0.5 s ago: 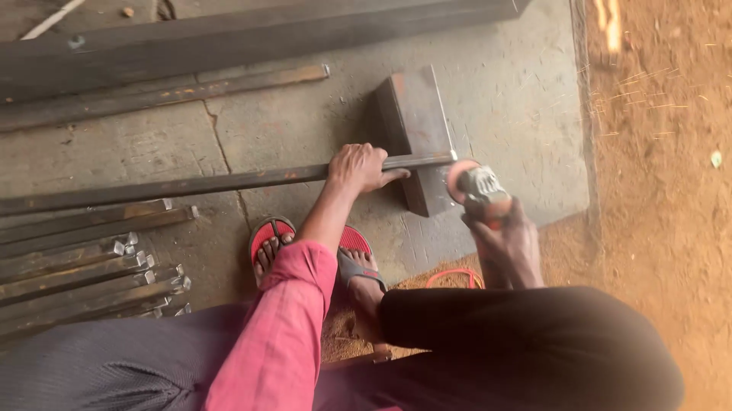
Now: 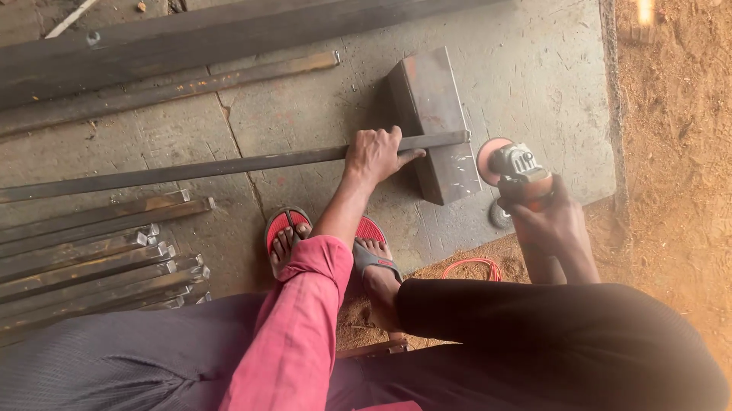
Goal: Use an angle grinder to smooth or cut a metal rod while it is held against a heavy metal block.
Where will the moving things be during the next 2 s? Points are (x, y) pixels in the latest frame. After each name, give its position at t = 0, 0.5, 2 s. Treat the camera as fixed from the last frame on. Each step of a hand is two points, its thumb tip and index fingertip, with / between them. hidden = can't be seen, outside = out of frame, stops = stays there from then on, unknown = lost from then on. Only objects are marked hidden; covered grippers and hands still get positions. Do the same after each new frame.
long dark metal rod: (234, 166) (249, 164) (251, 170)
orange angle grinder: (523, 178) (497, 181) (496, 175)
right hand: (504, 206)/(543, 184) (482, 204)/(519, 190) (477, 201)/(520, 186)

